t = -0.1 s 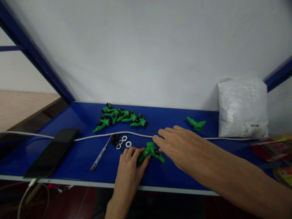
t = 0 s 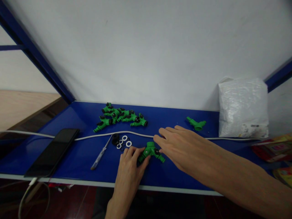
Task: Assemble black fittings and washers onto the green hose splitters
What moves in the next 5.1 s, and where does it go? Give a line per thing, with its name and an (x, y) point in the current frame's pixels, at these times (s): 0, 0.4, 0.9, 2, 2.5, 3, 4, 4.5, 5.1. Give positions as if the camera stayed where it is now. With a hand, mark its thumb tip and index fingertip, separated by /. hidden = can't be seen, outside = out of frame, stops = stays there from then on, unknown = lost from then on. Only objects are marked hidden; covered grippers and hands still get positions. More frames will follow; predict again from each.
right hand: (168, 148)/(153, 146) (167, 150)/(155, 150) (169, 149)/(156, 144) (173, 153)/(154, 147) (169, 153)/(156, 142) (167, 147)/(154, 138) (165, 149)/(157, 148) (163, 148)/(153, 141) (165, 149)/(161, 146)

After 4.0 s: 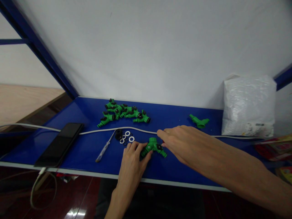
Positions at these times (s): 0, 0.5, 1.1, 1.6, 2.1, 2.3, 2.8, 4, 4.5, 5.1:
right hand: (168, 144)/(160, 143) (166, 144)/(157, 137) (168, 145)/(164, 141) (164, 141)/(167, 139) (166, 142)/(161, 142) (164, 140)/(164, 140) (174, 145)/(157, 141) (189, 158)/(190, 156) (194, 154)/(195, 150) (219, 161)/(217, 155)

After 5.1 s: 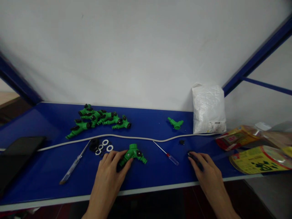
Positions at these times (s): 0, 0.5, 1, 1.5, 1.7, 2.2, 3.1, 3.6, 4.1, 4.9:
small black valve knob: (190, 154) (190, 154) (191, 154) (162, 154) (158, 156) (150, 155) (136, 148) hidden hidden hidden
left hand: (131, 158)/(128, 152) (130, 158)/(127, 152) (130, 158)/(127, 152) (129, 159)/(128, 152) (129, 159)/(128, 153) (129, 160)/(126, 151) stops
right hand: (191, 158)/(190, 153) (196, 155)/(192, 149) (193, 151)/(193, 147) (160, 158)/(163, 151) (155, 162)/(159, 152) (147, 159)/(148, 151) (134, 152)/(137, 146) (130, 156)/(119, 161) (132, 161)/(127, 163) (131, 160)/(128, 164)

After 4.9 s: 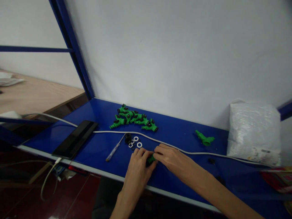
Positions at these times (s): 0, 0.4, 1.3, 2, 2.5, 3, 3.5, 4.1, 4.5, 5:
red-handled screwdriver: (186, 154) (186, 154) (186, 154) (186, 154) (197, 167) (190, 152) (172, 145) (170, 147) stops

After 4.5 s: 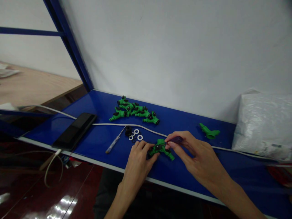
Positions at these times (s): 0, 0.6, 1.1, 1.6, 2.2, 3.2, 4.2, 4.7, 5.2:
red-handled screwdriver: (172, 141) (170, 140) (167, 140) (164, 137) hidden hidden hidden hidden hidden
right hand: (170, 144)/(169, 141) (167, 142)/(166, 142) (169, 147)/(160, 142) (165, 142)/(162, 144) (178, 142)/(159, 135) (174, 143)/(157, 136) (171, 153)/(157, 141) (177, 156)/(158, 139) (173, 151)/(161, 143)

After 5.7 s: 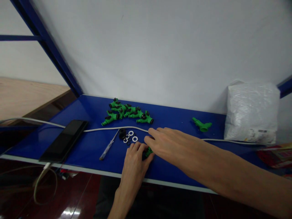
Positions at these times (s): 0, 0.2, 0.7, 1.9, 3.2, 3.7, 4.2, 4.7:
right hand: (160, 150)/(144, 145) (160, 150)/(146, 147) (159, 149)/(147, 146) (163, 148)/(147, 141) (166, 155)/(146, 142) (168, 154)/(150, 142) (163, 147)/(147, 144) (166, 152)/(143, 142)

